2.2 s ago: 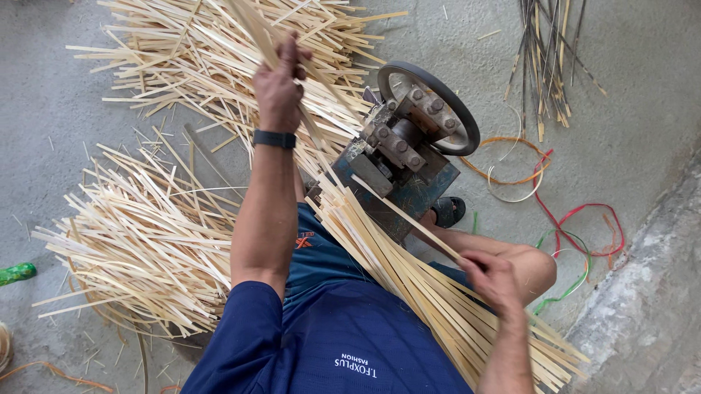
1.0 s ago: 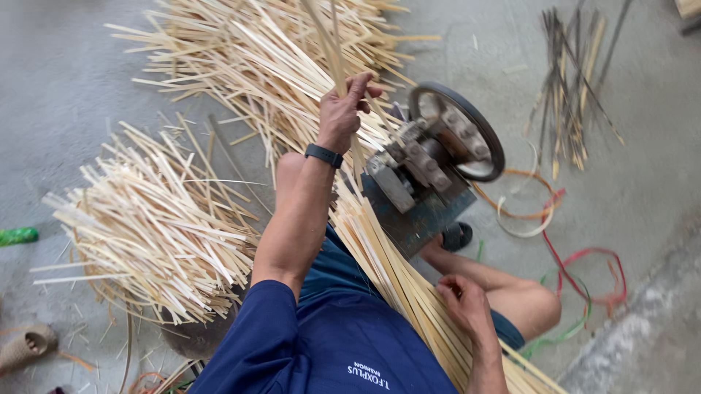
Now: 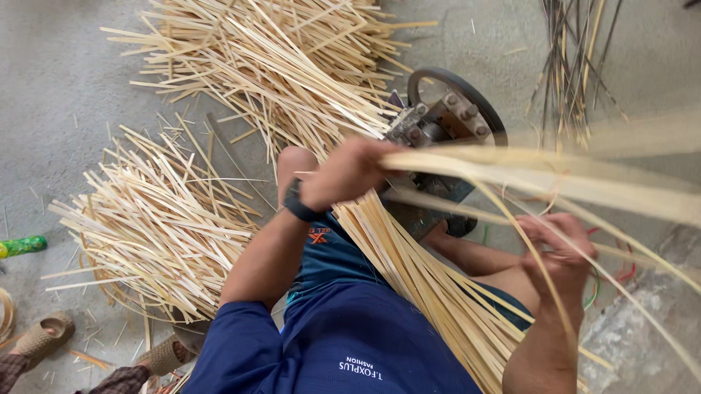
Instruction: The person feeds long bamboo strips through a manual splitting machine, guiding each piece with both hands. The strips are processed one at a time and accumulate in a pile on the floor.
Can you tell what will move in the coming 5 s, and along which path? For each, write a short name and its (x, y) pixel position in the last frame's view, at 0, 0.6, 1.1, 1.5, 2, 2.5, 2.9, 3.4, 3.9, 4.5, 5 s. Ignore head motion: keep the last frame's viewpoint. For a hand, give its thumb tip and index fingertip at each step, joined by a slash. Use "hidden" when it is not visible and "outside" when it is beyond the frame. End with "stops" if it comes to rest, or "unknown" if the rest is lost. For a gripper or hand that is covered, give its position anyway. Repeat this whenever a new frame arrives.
bunch of split bamboo strips: (493, 170) (336, 85) (349, 84) (329, 81) (320, 82) (330, 86) (343, 89) (352, 88) (301, 67) (350, 86) (325, 73)
long bamboo strip: (548, 230) (557, 277) (439, 177) hidden hidden hidden hidden hidden hidden hidden hidden
long bamboo strip: hidden hidden hidden hidden (463, 267) (532, 279) (514, 254) (392, 127) hidden hidden hidden
long bamboo strip: hidden hidden hidden hidden hidden hidden hidden hidden (522, 269) (451, 181) hidden
left hand: (401, 168)/(417, 156) (366, 91)/(366, 91) (379, 92)/(378, 92) (341, 84)/(349, 83) (329, 81)/(338, 72) (351, 81)/(353, 90) (369, 85)/(369, 90) (371, 83)/(378, 90) (307, 52)/(324, 57) (377, 83)/(380, 85) (346, 60)/(356, 68)
right hand: (526, 221)/(522, 217) (519, 234)/(526, 236) (484, 227)/(488, 222) (442, 273)/(443, 267) (457, 259)/(460, 256) (517, 259)/(519, 255) (491, 232)/(492, 226) (456, 249)/(458, 239) (529, 274)/(530, 271) (475, 246)/(477, 236) (525, 278)/(528, 274)

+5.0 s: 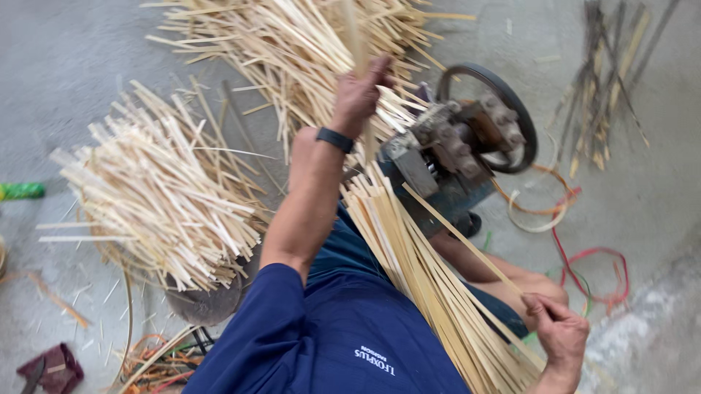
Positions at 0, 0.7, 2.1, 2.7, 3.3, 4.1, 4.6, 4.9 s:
bunch of split bamboo strips: (359, 66) (379, 83) (373, 43) (382, 82) (334, 45) (365, 49) (380, 34) (509, 114)
long bamboo strip: (509, 285) (459, 190) (563, 301) (458, 187) hidden hidden hidden hidden
long bamboo strip: hidden hidden hidden hidden (539, 311) (414, 112) (456, 115) (575, 135)
left hand: (384, 56)/(392, 64) (412, 87)/(410, 96) (400, 57)/(418, 57) (409, 87)/(408, 95) (351, 27)/(364, 34) (393, 37)/(394, 51) outside (520, 154)/(531, 151)
right hand: (528, 297)/(531, 293) (512, 269)/(514, 268) (550, 277)/(552, 279) (483, 236)/(489, 232) (535, 306)/(537, 302) (498, 244)/(501, 242) (526, 236)/(547, 210) (532, 242)/(530, 232)

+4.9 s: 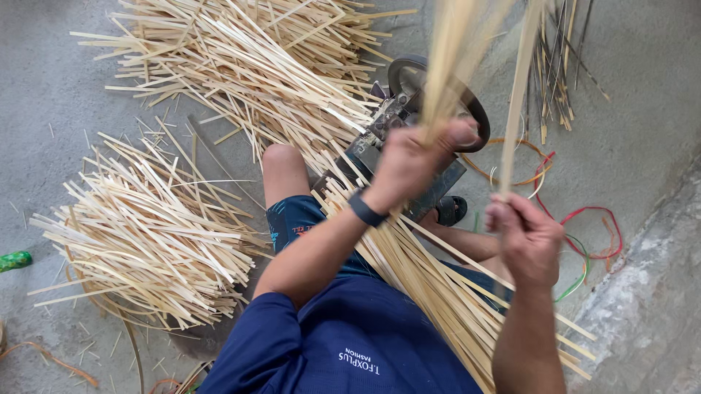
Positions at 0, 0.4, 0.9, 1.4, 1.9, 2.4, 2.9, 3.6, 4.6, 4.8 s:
bunch of split bamboo strips: (440, 88) (268, 69) (327, 81) (291, 80) (325, 87) (282, 41) (256, 53) (323, 80) (278, 71) (259, 67)
long bamboo strip: (518, 93) (549, 275) (429, 172) hidden hidden hidden hidden hidden hidden hidden
long bamboo strip: hidden hidden hidden (550, 276) (426, 169) (323, 50) hidden hidden hidden hidden
long bamboo strip: hidden hidden hidden hidden hidden (460, 262) (513, 268) (430, 173) (391, 112) (373, 84)
left hand: (459, 124)/(471, 119) (299, 55)/(308, 59) (355, 83)/(357, 87) (318, 75)/(322, 82) (353, 83)/(357, 90) (305, 25)/(311, 29) (261, 40)/(280, 65) (356, 83)/(357, 90) unknown
right hand: (503, 207)/(499, 197) (520, 251)/(525, 251) (466, 220)/(469, 212) (532, 257)/(534, 254) (476, 211)/(477, 206) (441, 253)/(443, 247) (531, 275)/(534, 271) (492, 229)/(494, 227) (446, 202)/(483, 146) (441, 188)/(480, 125)

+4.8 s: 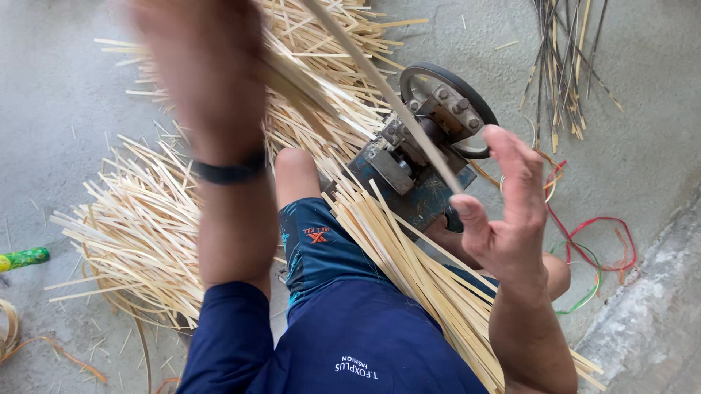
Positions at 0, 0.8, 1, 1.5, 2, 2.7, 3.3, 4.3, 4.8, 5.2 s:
bunch of split bamboo strips: (274, 71) (305, 82) (311, 90) (341, 89) (280, 60) (293, 77) (328, 65) (338, 79) (307, 18) (441, 71)
long bamboo strip: (383, 90) (544, 277) (551, 276) (435, 176) (327, 87) hidden hidden hidden hidden hidden
long bamboo strip: hidden hidden hidden hidden (484, 261) (488, 226) (363, 77) hidden hidden hidden
long bamboo strip: hidden hidden hidden hidden hidden hidden (446, 257) (447, 173) (363, 45) (492, 157)
left hand: outside (334, 77)/(337, 83) (342, 87)/(344, 91) (369, 89)/(371, 95) (304, 44)/(312, 52) (316, 69)/(323, 82) (348, 48)/(357, 62) (368, 79)/(373, 83) outside (446, 120)/(457, 101)
right hand: (448, 192)/(488, 131) (533, 266)/(536, 270) (534, 262)/(535, 267) (489, 231)/(492, 228) (507, 274)/(505, 271) (528, 263)/(529, 260) (438, 252)/(440, 246) (507, 232)/(509, 235) (510, 208)/(512, 202) (485, 154)/(485, 153)

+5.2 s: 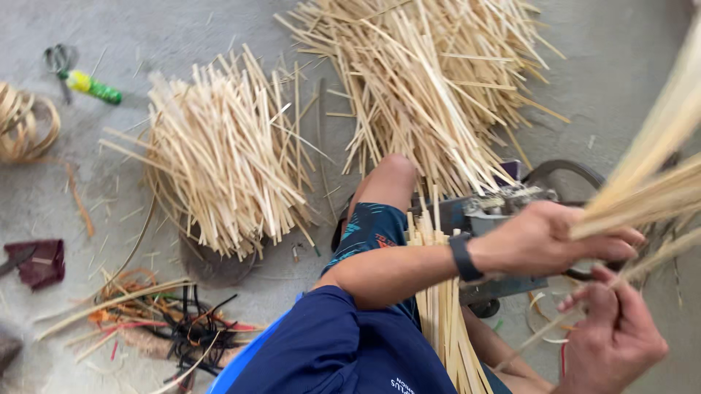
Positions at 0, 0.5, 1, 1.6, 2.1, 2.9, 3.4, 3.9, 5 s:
bunch of split bamboo strips: (624, 192) (207, 134) hidden hidden hidden hidden hidden hidden hidden
long bamboo strip: (608, 287) (583, 351) (567, 393) (516, 263) hidden hidden hidden hidden hidden
long bamboo strip: hidden hidden hidden hidden hidden (558, 372) (543, 340) (501, 139) hidden
long bamboo strip: hidden hidden hidden hidden hidden hidden hidden (445, 340) outside
left hand: (601, 234)/(618, 223) (236, 161)/(224, 162) (379, 148)/(357, 123) (514, 156)/(503, 148) (550, 255)/(580, 255) (545, 289)/(575, 286) (507, 165)/(501, 153) (513, 156)/(514, 163) (485, 149)/(482, 161)
right hand: (606, 281)/(599, 278) (553, 316)/(551, 317) outside (544, 345)/(548, 346) (472, 354)/(475, 349) outside (537, 330)/(544, 325) (445, 338)/(454, 330) (540, 361)/(550, 360)

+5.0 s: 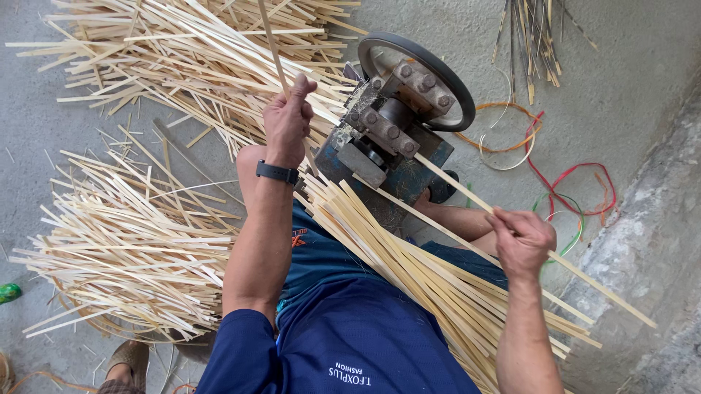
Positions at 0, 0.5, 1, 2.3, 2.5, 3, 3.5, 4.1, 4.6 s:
small bunch of split bamboo strips: (283, 82) (289, 79) (253, 27) (249, 86) (286, 82) (254, 52) (230, 70) (286, 62) (243, 49)
long bamboo strip: (526, 235) (413, 167) hidden hidden hidden hidden hidden hidden hidden
long bamboo strip: hidden hidden hidden (464, 201) (423, 166) (290, 61) hidden hidden hidden
long bamboo strip: hidden hidden hidden hidden hidden hidden (513, 242) (407, 153) (281, 59)
left hand: (301, 79)/(314, 88) (325, 79)/(335, 80) (293, 22)/(307, 31) (296, 94)/(303, 101) (321, 78)/(322, 80) (280, 45)/(298, 49) (255, 60)/(270, 66) (321, 62)/(328, 71) (264, 34)/(282, 36)
right hand: (488, 214)/(494, 207) (470, 211)/(474, 203) (469, 215)/(473, 198) (461, 196)/(463, 191) (459, 192)/(461, 186) (434, 244)/(434, 242) (493, 235)/(496, 226) (462, 211)/(465, 198) (437, 248)/(438, 241)

